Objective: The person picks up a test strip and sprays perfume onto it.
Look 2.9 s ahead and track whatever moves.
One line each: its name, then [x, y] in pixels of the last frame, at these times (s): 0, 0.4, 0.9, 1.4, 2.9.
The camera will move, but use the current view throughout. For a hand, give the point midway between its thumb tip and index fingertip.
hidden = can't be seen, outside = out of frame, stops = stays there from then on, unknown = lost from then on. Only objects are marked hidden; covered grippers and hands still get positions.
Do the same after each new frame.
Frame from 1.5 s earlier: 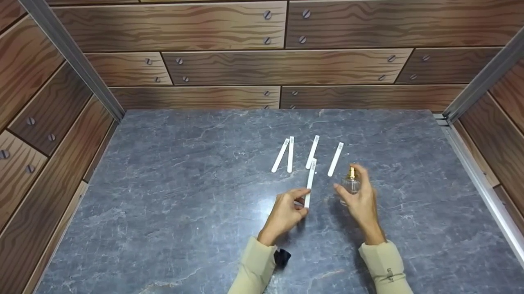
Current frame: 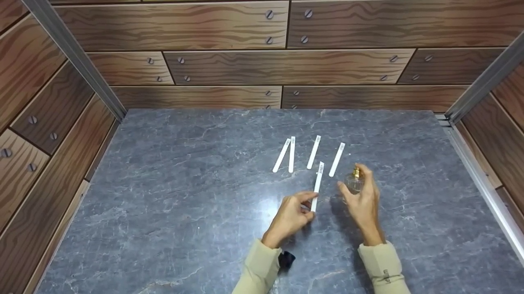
white paper test strip: [318, 187] [305, 181] [287, 174] [273, 170] [267, 159]
left hand: [320, 206] [309, 200] [294, 193] [283, 189] [267, 174]

